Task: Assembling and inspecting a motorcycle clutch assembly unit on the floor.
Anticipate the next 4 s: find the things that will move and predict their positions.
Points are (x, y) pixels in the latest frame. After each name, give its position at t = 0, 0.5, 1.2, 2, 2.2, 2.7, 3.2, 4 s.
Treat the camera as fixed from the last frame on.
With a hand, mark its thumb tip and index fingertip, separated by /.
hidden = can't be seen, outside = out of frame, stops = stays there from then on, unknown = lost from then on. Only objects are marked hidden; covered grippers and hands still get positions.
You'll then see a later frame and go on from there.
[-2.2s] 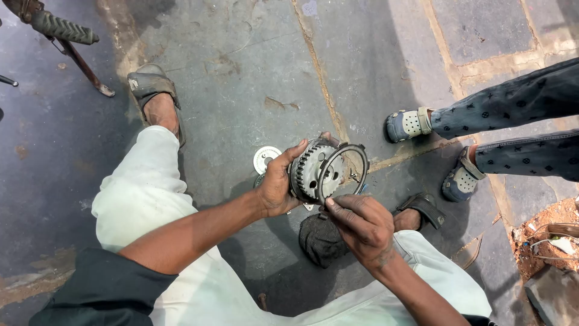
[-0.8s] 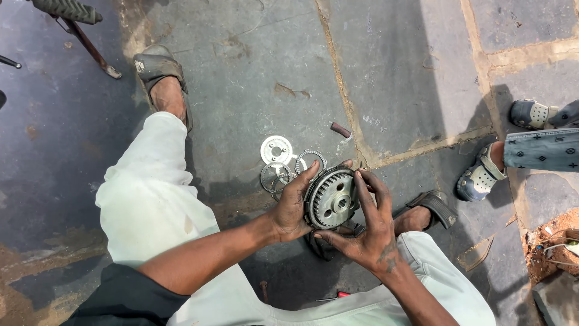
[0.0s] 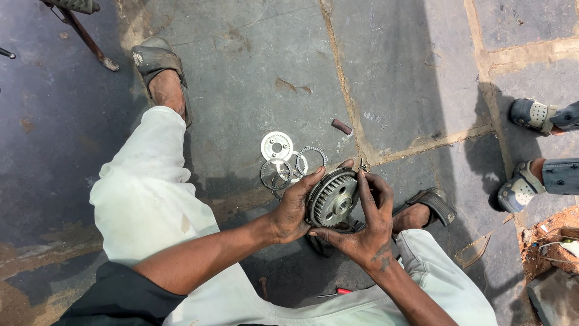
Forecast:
toothed silver clutch hub assembly: (334, 199) (329, 196) (305, 153) (304, 144) (302, 146) (306, 156) (321, 169) (331, 180)
dark tabbed friction plate: (332, 198) (327, 196) (302, 153) (302, 144) (300, 146) (303, 155) (318, 169) hidden
thin steel clutch ring: (275, 174) (275, 174) hidden hidden hidden hidden (349, 176) (331, 180)
left hand: (320, 169)/(352, 165) (316, 171)/(348, 164) (273, 135)/(314, 109) (277, 120)/(318, 104) (275, 121)/(320, 111) (279, 128)/(322, 109) (299, 141)/(340, 134) (305, 145)/(348, 145)
right hand: (313, 238)/(358, 174) (313, 237)/(354, 172) (303, 180)/(316, 171) (307, 152)/(309, 148) (323, 145)/(322, 142) outside (353, 205)/(351, 202) (313, 233)/(351, 173)

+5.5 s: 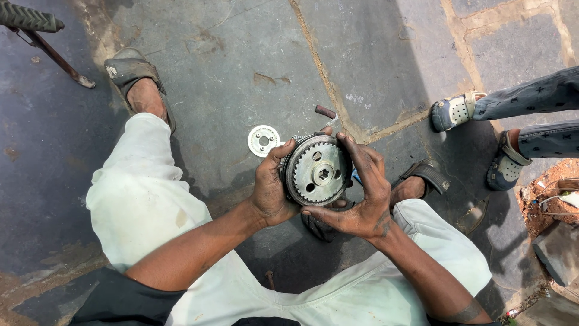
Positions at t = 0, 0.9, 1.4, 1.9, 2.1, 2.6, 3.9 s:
toothed silver clutch hub assembly: (318, 171) (319, 170) (319, 174) (320, 176) (320, 174) (320, 177) (301, 142)
thin steel clutch ring: (317, 171) (318, 171) (317, 174) (318, 176) (318, 173) (318, 176) (298, 142)
left hand: (291, 142)/(332, 135) (295, 140)/(334, 130) (309, 148)/(330, 130) (319, 156)/(328, 136) (312, 151)/(329, 137) (323, 162)/(327, 141) (293, 127)/(297, 100)
right hand: (305, 216)/(345, 141) (306, 211)/(345, 140) (309, 213)/(336, 141) (316, 208)/(330, 154) (315, 203)/(333, 156) (314, 200)/(327, 153) (300, 174)/(304, 171)

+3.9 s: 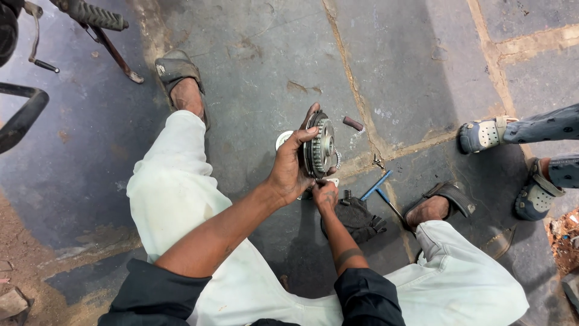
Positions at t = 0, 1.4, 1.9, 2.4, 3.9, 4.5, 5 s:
toothed silver clutch hub assembly: (319, 146) (313, 150) (308, 151) (293, 147) (349, 161) (348, 163) (334, 145)
thin steel clutch ring: (317, 146) (311, 150) (306, 151) (292, 148) hidden hidden hidden
dark tabbed friction plate: hidden (313, 179) (342, 117) (356, 126) (351, 160) (350, 162) (335, 143)
left hand: (313, 130)/(318, 105) (299, 132)/(316, 105) (282, 130)/(315, 104) (263, 126)/(296, 100) (322, 133)/(366, 141) (322, 134)/(364, 142) (307, 125)/(347, 110)
right hand: (315, 182)/(319, 180) (324, 177)/(324, 176) (342, 133)/(345, 125) (336, 167)/(342, 148) (325, 195)/(382, 134) (323, 196)/(376, 134) (376, 148)/(394, 107)

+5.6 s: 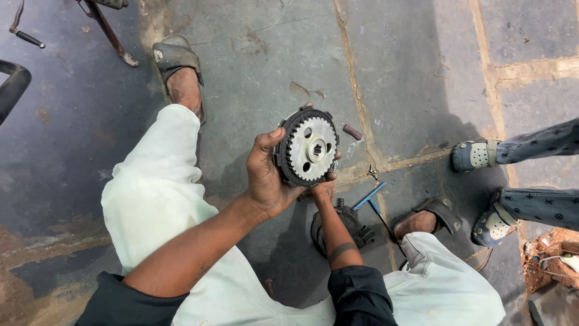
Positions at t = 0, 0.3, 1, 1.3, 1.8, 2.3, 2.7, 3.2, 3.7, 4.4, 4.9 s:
toothed silver clutch hub assembly: (308, 148) (317, 138) (311, 151) (319, 160) (311, 169) (325, 184) (327, 187) (330, 190) (334, 193) stops
dark tabbed friction plate: (308, 148) (316, 138) (310, 151) (318, 160) (311, 169) (324, 184) (327, 187) (329, 189) hidden hidden hidden
thin steel clutch ring: hidden hidden hidden hidden (394, 182) (469, 188) (526, 200) (399, 211) (345, 199) stops
left hand: (278, 132)/(315, 107) (286, 123)/(322, 105) (285, 133)/(321, 111) (293, 134)/(332, 122) (282, 137)/(334, 143) (300, 152)/(347, 153) (305, 156)/(350, 157) (312, 159)/(352, 161) (316, 161)/(351, 172) stops
right hand: (305, 179)/(316, 179) (301, 182)/(306, 187) (314, 175)/(311, 183) (340, 188)/(339, 190) (413, 184)/(409, 166) (458, 188)/(460, 175) (499, 188)/(515, 178) (415, 192)/(421, 171) (368, 196)/(375, 166) (311, 237)/(359, 165) (316, 237)/(364, 165)

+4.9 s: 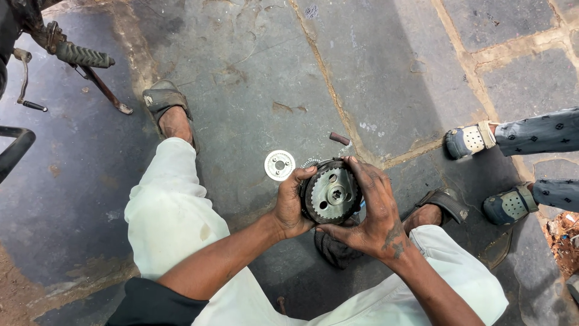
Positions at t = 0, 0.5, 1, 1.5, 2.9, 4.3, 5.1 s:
toothed silver clutch hub assembly: (332, 193) (331, 193) (329, 193) (325, 190) (302, 162) (295, 172) (306, 185)
thin steel clutch ring: (332, 193) (331, 193) (329, 193) (325, 190) (302, 162) (295, 172) (306, 185)
dark tabbed friction plate: (313, 169) hidden hidden hidden hidden (348, 176) (389, 161)
left hand: (310, 168)/(343, 172) (312, 166)/(345, 172) (309, 167)/(342, 171) (303, 163)/(335, 167) (276, 141)/(311, 131) (265, 149)/(313, 152) (282, 162)/(322, 164)
right hand: (320, 234)/(351, 161) (318, 235)/(348, 162) (318, 234)/(351, 160) (314, 233)/(354, 159) (297, 192)/(296, 185) (341, 176)/(340, 174) (377, 199)/(381, 187)

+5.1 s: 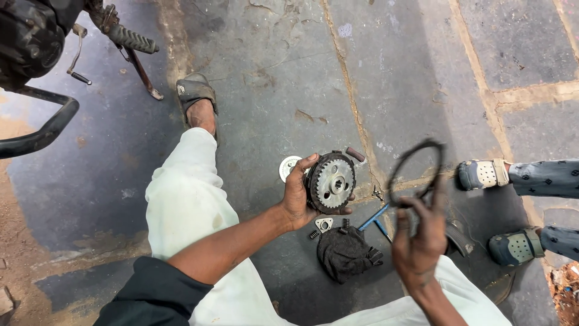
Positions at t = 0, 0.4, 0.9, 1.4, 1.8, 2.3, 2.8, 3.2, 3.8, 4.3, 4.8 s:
toothed silver clutch hub assembly: (332, 183) (339, 191) (341, 196) (341, 196) (345, 202) (346, 206) (347, 206) (346, 202) (346, 200) (315, 160) (318, 155)
dark tabbed friction plate: (416, 172) (343, 193) (340, 196) (340, 196) (345, 202) (346, 206) (347, 206) (346, 202) (346, 200) (315, 160) (318, 155)
left hand: (314, 157)/(349, 166) (321, 165)/(354, 174) (325, 170)/(352, 170) (325, 170)/(351, 171) (331, 175)/(358, 176) (332, 177)/(360, 189) (327, 173)/(363, 187) (331, 171)/(369, 189) (331, 172)/(372, 191) (283, 142)/(322, 128) (285, 138)/(321, 127)
right hand: (399, 206)/(405, 195) (339, 227)/(342, 215) (342, 235)/(342, 221) (343, 232)/(346, 217) (334, 240)/(364, 190) (333, 240)/(365, 186) (333, 239)/(363, 181) (333, 217)/(332, 198) (331, 212)/(329, 198) (366, 129)/(369, 122) (329, 166)/(319, 149)

